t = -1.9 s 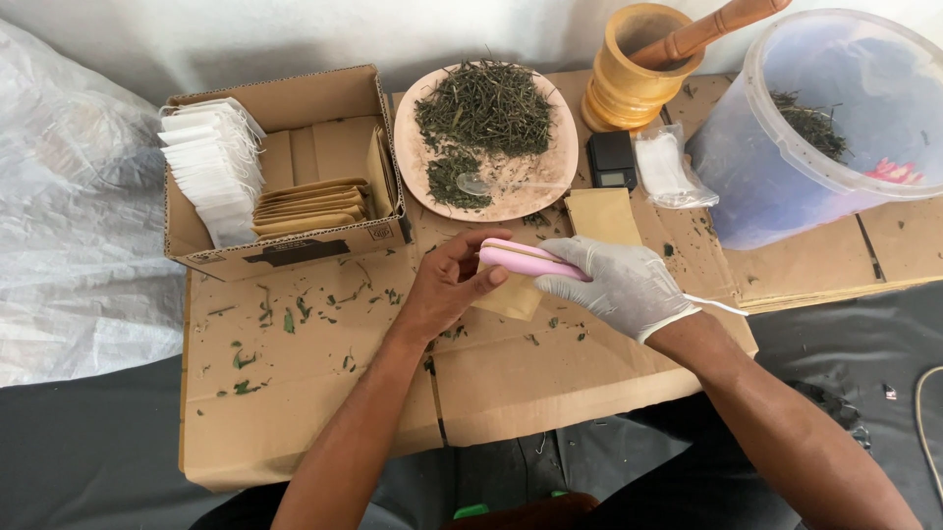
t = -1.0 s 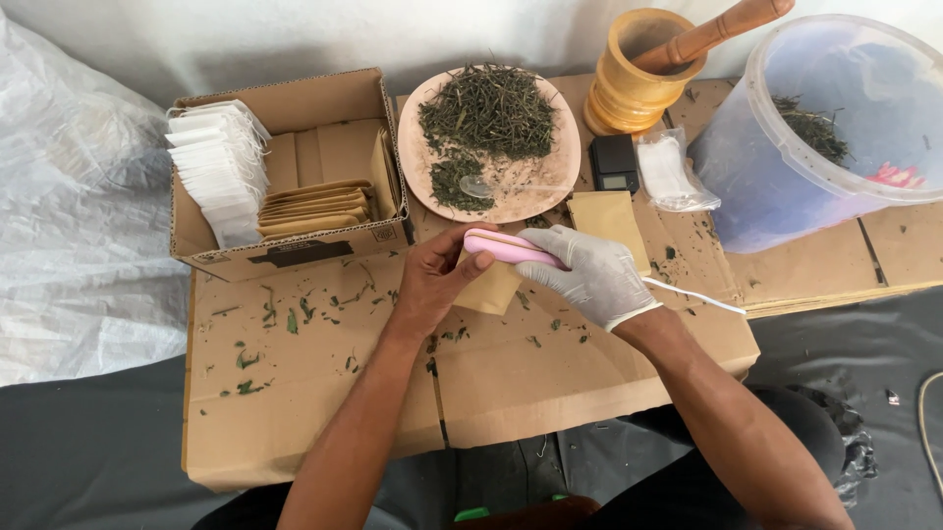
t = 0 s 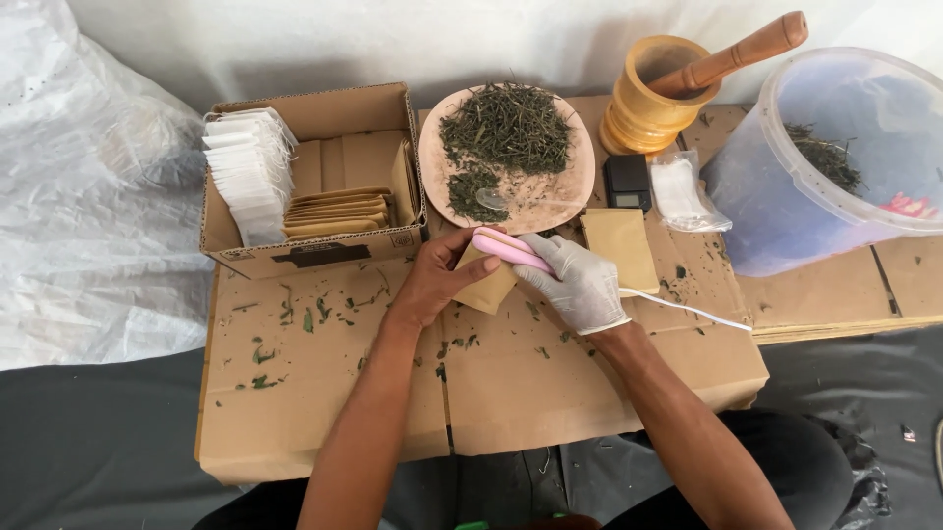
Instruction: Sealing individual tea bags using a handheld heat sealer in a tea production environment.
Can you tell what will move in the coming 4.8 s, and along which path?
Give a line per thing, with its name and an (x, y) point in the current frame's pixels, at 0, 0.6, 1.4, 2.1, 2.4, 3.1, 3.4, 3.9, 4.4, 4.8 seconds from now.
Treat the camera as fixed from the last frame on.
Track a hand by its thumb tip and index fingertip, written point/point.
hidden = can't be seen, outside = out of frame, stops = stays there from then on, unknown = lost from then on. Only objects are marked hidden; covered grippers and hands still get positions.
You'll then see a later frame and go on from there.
left hand: (507, 267)/(503, 233) (498, 254)/(499, 239) (500, 253)/(498, 237) (507, 271)/(506, 258) stops
right hand: (514, 271)/(518, 240) (518, 263)/(524, 235) (518, 265)/(523, 236) (522, 265)/(528, 245) (531, 269)/(529, 257) (534, 270)/(530, 260) (535, 266)/(530, 259) (530, 261)/(530, 250) (524, 268)/(531, 249) (521, 266)/(531, 245)

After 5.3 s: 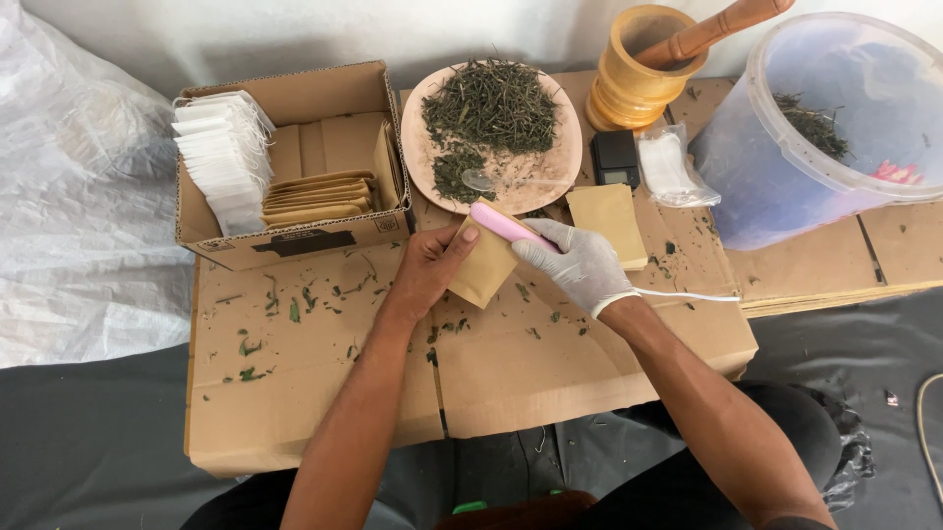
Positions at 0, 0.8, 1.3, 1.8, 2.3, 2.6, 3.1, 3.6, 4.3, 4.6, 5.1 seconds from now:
left hand: (476, 230)/(488, 248) (477, 227)/(478, 261) (477, 228)/(479, 261) (473, 227)/(480, 260) (489, 239)/(491, 246) (472, 228)/(482, 247) (469, 226)/(476, 258) stops

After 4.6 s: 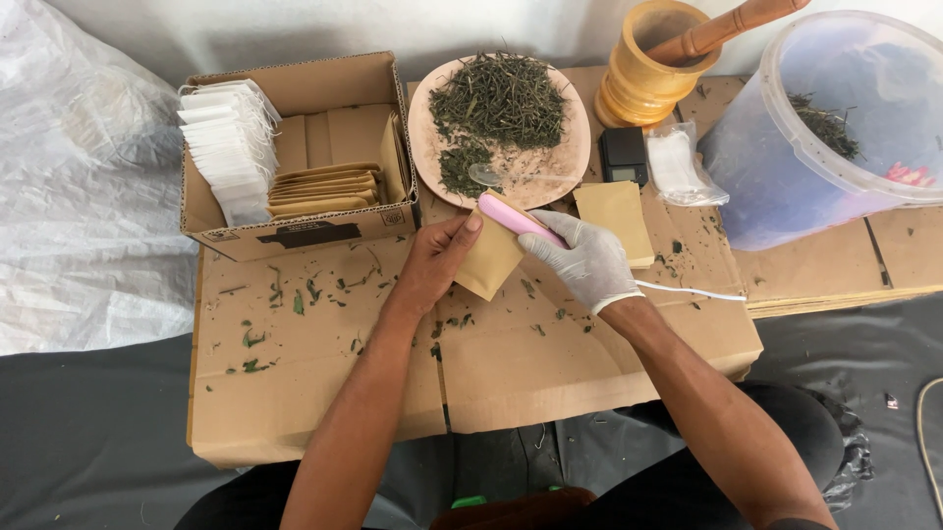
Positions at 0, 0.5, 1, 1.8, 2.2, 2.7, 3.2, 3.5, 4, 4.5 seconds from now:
pink handheld heat sealer: (522, 222) (523, 224) (531, 229) (698, 214) (696, 242) (687, 248) (703, 268) stops
brown paper pouch: (489, 253) (491, 254) (491, 251) (499, 247) (500, 247) (497, 246) (500, 235) (491, 226) (496, 219) (504, 257)
left hand: (475, 219)/(479, 255) (474, 220)/(480, 258) (480, 222)/(491, 253) (479, 223)/(449, 256) (480, 223)/(450, 257) (477, 223)/(447, 257) (469, 212)/(498, 234) (453, 216)/(482, 228) (447, 219)/(470, 210) (504, 267)/(506, 248)
right hand: (511, 236)/(527, 211) (511, 239)/(525, 214) (520, 244)/(533, 214) (689, 236)/(705, 203) (684, 256)/(703, 236) (673, 266)/(697, 243) (590, 261)/(586, 242) (527, 246)/(531, 231) (529, 231)/(537, 226) (526, 258)/(526, 256)

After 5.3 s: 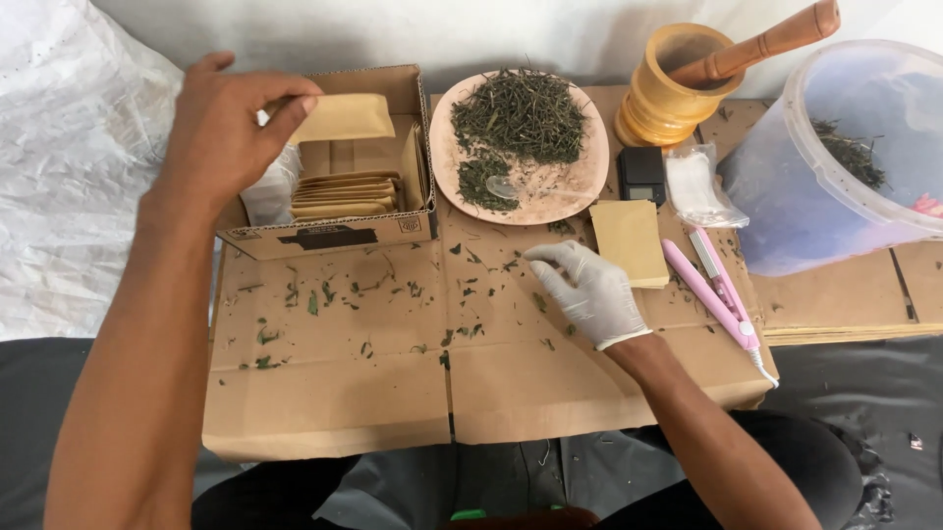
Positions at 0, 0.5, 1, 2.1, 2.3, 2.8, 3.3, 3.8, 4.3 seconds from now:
brown paper pouch: (342, 118) (352, 154) (359, 159) (391, 170) (389, 166) (349, 167) stops
left hand: (313, 102)/(319, 95) (330, 142)/(335, 145) (325, 166)/(342, 161) (392, 161)/(377, 186) (390, 155)/(376, 181) (347, 120)/(359, 122) (469, 312)/(466, 311) (477, 303)/(476, 290) (469, 297)/(471, 291)
right hand: (534, 266)/(528, 257) (537, 277)/(527, 270) (540, 275)/(528, 269) (521, 264)/(513, 259) (520, 263)/(514, 258) (518, 264)/(513, 258) (513, 266)/(507, 257) stops

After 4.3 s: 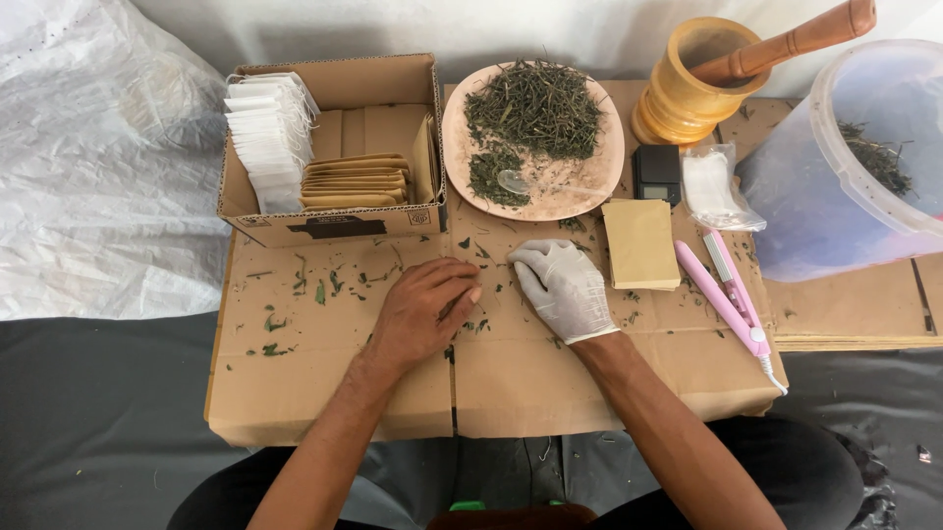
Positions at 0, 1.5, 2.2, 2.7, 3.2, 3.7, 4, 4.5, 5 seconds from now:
white tea bag: hidden hidden hidden hidden (270, 162) (283, 120) (327, 107) (543, 235) (547, 277)
left hand: (476, 294)/(478, 288) (279, 183)/(272, 168) (278, 173)/(271, 169) (276, 177)/(265, 172) (235, 147)/(236, 143) (243, 86)/(253, 74) (303, 70)/(330, 75) (504, 229)/(544, 205) (526, 269)/(516, 233)
right hand: (518, 264)/(511, 258) (519, 265)/(512, 260) (520, 266)/(513, 260) (520, 263)/(510, 259) (521, 264)/(510, 260) (519, 265)/(509, 260) (528, 261)/(518, 249) (508, 252)/(551, 197) (546, 258)/(522, 253)

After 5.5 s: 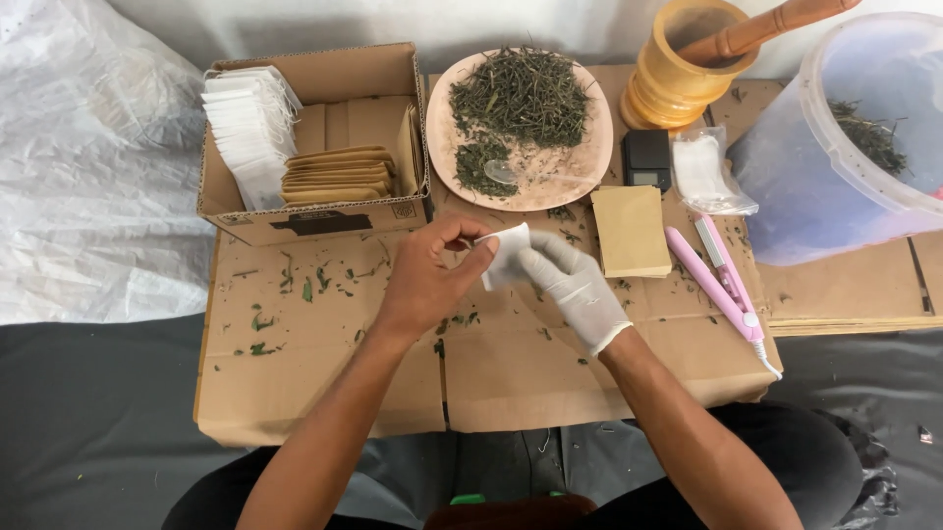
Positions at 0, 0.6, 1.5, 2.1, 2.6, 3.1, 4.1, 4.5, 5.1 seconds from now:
pink handheld heat sealer: (719, 280) (719, 280) (708, 262) (739, 265) (561, 271) (537, 267) (532, 271) (527, 274) (524, 273)
white tea bag: (505, 255) (523, 259) (487, 251) (498, 254) (504, 260) (512, 275) (506, 286) stops
left hand: (500, 243)/(497, 238) (513, 253)/(511, 250) (470, 251)/(470, 237) (478, 258)/(477, 229) (490, 262)/(482, 215) (499, 271)/(498, 224) (509, 284)/(504, 228) (505, 282)/(506, 245) (503, 278)/(505, 247)
right hand: (520, 252)/(513, 238) (538, 225)/(540, 221) (693, 279)/(727, 244) (733, 296)/(748, 251) (540, 299)/(557, 250) (525, 293)/(538, 255) (534, 295)/(537, 263) stops

